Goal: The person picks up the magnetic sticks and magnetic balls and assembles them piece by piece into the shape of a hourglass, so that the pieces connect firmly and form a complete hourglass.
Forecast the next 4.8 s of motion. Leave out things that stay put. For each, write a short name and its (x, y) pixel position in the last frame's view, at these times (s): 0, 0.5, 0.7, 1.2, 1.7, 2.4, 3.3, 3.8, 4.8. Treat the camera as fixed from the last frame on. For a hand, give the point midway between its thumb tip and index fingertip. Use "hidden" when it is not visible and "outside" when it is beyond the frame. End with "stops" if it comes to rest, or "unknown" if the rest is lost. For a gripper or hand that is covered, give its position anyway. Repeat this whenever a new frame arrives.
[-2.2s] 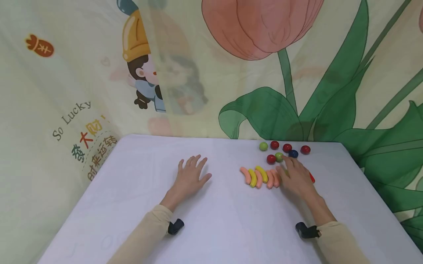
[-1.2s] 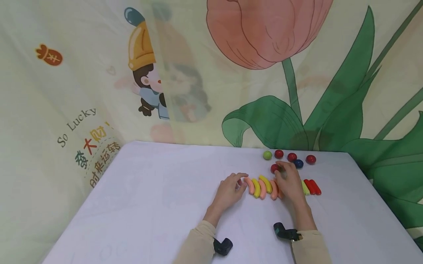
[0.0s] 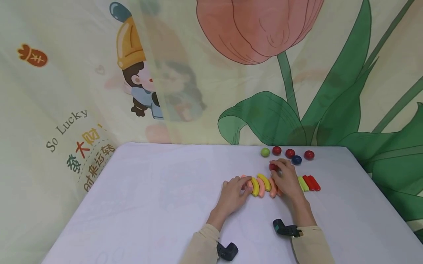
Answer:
pink curved magnetic stick: (249, 184) (245, 188) (244, 188) (237, 186) (221, 177) (212, 173) (216, 176) (216, 176) (220, 183)
red magnetic ball: (273, 166) (274, 167) (274, 168) (275, 170) (271, 168) (255, 170) (239, 169) (233, 171) (228, 175)
left hand: (251, 185) (250, 187) (248, 188) (239, 185) (219, 176) (215, 174) (217, 174) (218, 175) (220, 180)
right hand: (271, 168) (271, 168) (272, 168) (272, 169) (269, 165) (254, 168) (239, 167) (232, 170) (226, 174)

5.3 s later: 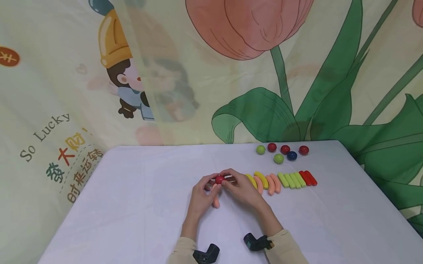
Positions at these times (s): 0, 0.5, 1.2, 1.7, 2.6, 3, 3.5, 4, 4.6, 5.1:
yellow curved magnetic stick: (252, 180) (252, 180) (252, 180) (250, 182) (250, 180) (249, 180) (247, 178) (246, 176) (239, 178) (234, 180)
right hand: (219, 179) (230, 174) (249, 173) (247, 177) (246, 179) (246, 178) (244, 178) (241, 176) (233, 177) (230, 181)

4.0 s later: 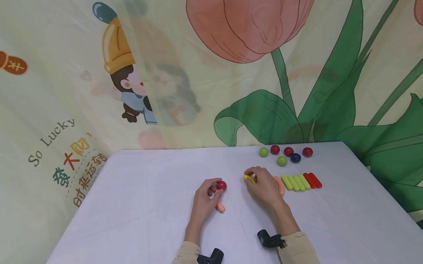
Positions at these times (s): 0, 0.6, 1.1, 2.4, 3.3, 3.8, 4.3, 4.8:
yellow curved magnetic stick: (249, 178) (242, 181) (237, 183) (230, 185) stops
right hand: (244, 178) (236, 180) (233, 183) (228, 185) (256, 166) (272, 162) (276, 162) (280, 164)

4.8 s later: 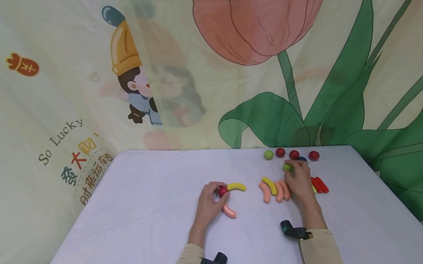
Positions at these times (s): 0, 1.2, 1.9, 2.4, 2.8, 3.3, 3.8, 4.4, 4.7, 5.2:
yellow curved magnetic stick: (237, 186) (236, 186) (234, 184) (233, 183) (232, 183) (231, 182) stops
green magnetic ball: (288, 167) (288, 169) (276, 168) (267, 170) (261, 172) (255, 174) (250, 176) (244, 179) (242, 181) (242, 183)
right hand: (286, 167) (288, 167) (276, 166) (266, 169) (261, 171) (254, 173) (249, 175) (243, 179) (241, 181) (241, 183)

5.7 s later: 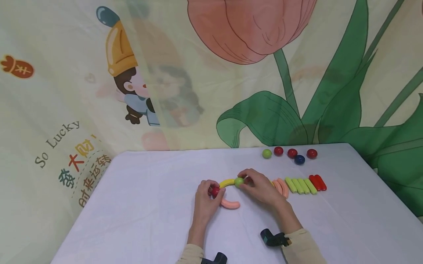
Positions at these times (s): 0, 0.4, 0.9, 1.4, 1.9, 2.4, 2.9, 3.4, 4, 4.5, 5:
pink curved magnetic stick: (229, 205) (229, 211) (230, 212) (232, 215) (232, 214) stops
yellow curved magnetic stick: (227, 183) (223, 187) (222, 188) (223, 190) (221, 189) stops
pink curved magnetic stick: (264, 192) (264, 192) (264, 192) (264, 192) (264, 192) (264, 192) (259, 191) (257, 192) (251, 188) (247, 185) (245, 186)
right hand: (238, 183) (235, 183) (254, 172) (261, 175) (261, 182) (258, 185) (255, 190) (252, 189) (247, 185) (244, 185) (241, 186)

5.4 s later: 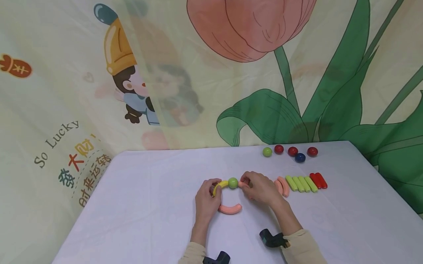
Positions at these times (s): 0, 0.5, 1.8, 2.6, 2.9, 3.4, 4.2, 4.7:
pink curved magnetic stick: (231, 210) (233, 205) (234, 199) stops
red magnetic ball: hidden (217, 194) (223, 187) stops
yellow curved magnetic stick: (220, 186) (225, 181) (228, 176) stops
green magnetic ball: (233, 183) (236, 179) (239, 173) stops
green magnetic ball: (267, 152) (267, 152) (267, 152) (267, 152) (267, 152) (266, 152) (265, 161) (261, 166)
left hand: (219, 185) (228, 187) (240, 198) stops
right hand: (240, 185) (243, 182) (242, 178) (257, 169) (264, 165) (265, 152) (262, 160) (259, 166)

